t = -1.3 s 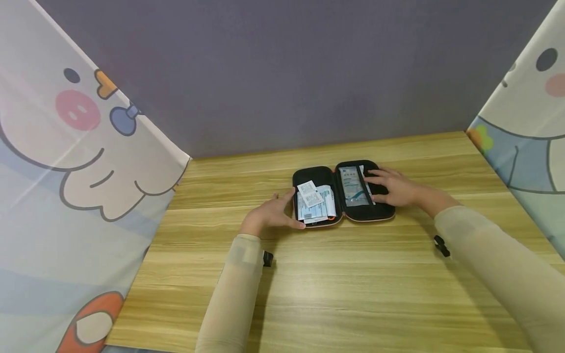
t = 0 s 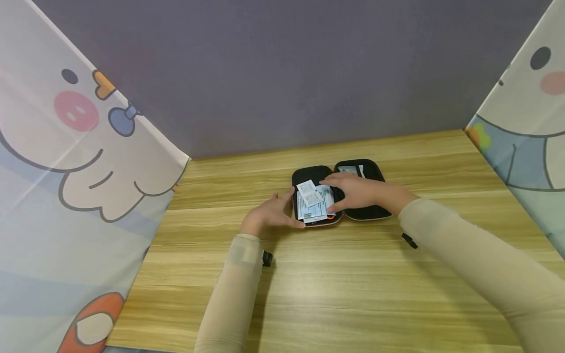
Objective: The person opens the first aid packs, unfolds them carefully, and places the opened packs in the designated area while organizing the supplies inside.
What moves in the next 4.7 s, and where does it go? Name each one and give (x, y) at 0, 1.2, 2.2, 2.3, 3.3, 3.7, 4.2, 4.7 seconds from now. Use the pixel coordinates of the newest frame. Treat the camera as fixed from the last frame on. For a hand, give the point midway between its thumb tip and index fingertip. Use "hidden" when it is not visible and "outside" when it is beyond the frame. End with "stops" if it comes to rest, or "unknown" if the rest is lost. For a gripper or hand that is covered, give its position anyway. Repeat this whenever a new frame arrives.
large light-blue printed packet: (317, 203) (316, 203) (354, 188) (365, 182) (383, 176) (383, 171) (377, 178) (374, 182)
right hand: (325, 198) (324, 201) (367, 189) (380, 184) (401, 177) (399, 172) (393, 181) (388, 190)

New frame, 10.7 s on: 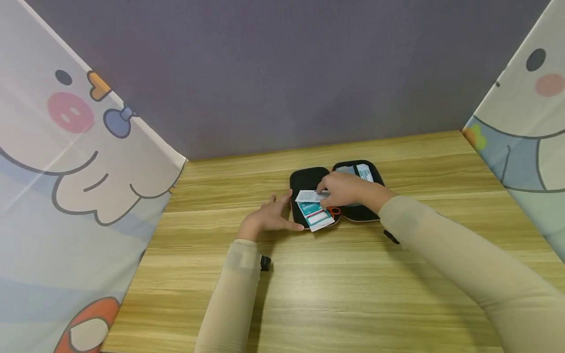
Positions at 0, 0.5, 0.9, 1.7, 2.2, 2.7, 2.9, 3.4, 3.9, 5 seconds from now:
small white sachet strip: (312, 196) (311, 197) (312, 196) (309, 195) (310, 193) (310, 191) (310, 191) (309, 183) stops
right hand: (319, 202) (317, 199) (321, 200) (321, 199) (321, 197) (323, 195) (324, 196) (319, 188) (318, 191) (319, 218)

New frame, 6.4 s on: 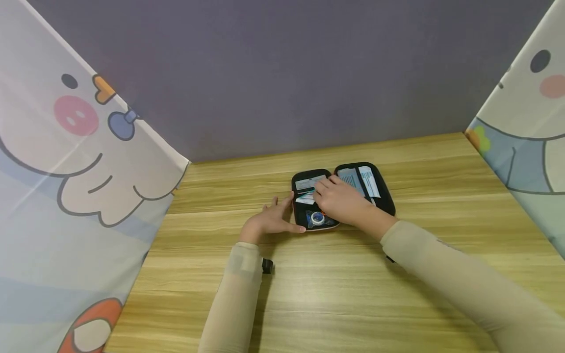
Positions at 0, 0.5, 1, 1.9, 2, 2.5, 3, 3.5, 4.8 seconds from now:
right hand: (320, 201) (316, 211) (314, 213) (316, 205) (313, 205) (314, 202) (320, 201) (319, 196) (325, 201)

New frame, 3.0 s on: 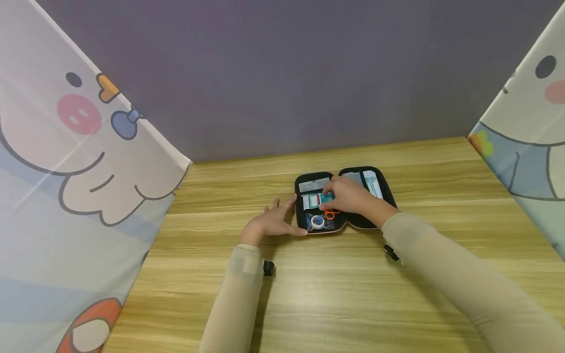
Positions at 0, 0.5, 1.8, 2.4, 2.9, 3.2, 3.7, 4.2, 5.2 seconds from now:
teal and white packet: (318, 200) (316, 198) (315, 196) (315, 191) (315, 189) stops
tape roll in clear bag: (318, 222) (318, 222) (318, 222) (318, 222) (318, 222) (318, 222) (318, 222) (313, 223) (316, 203)
right hand: (323, 203) (321, 198) (327, 203) (330, 198) (329, 197) (330, 198) (322, 209) (312, 227) (316, 207)

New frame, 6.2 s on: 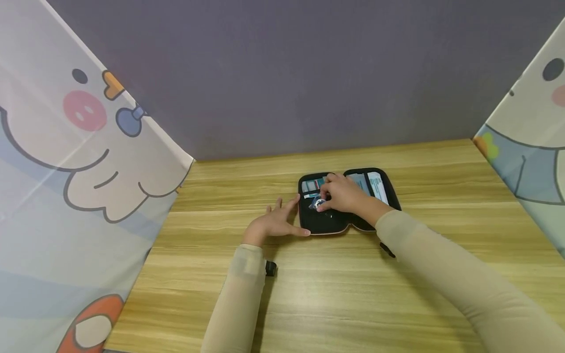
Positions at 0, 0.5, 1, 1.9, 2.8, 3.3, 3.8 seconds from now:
tape roll in clear bag: (320, 204) (323, 208) (325, 214) (323, 219) stops

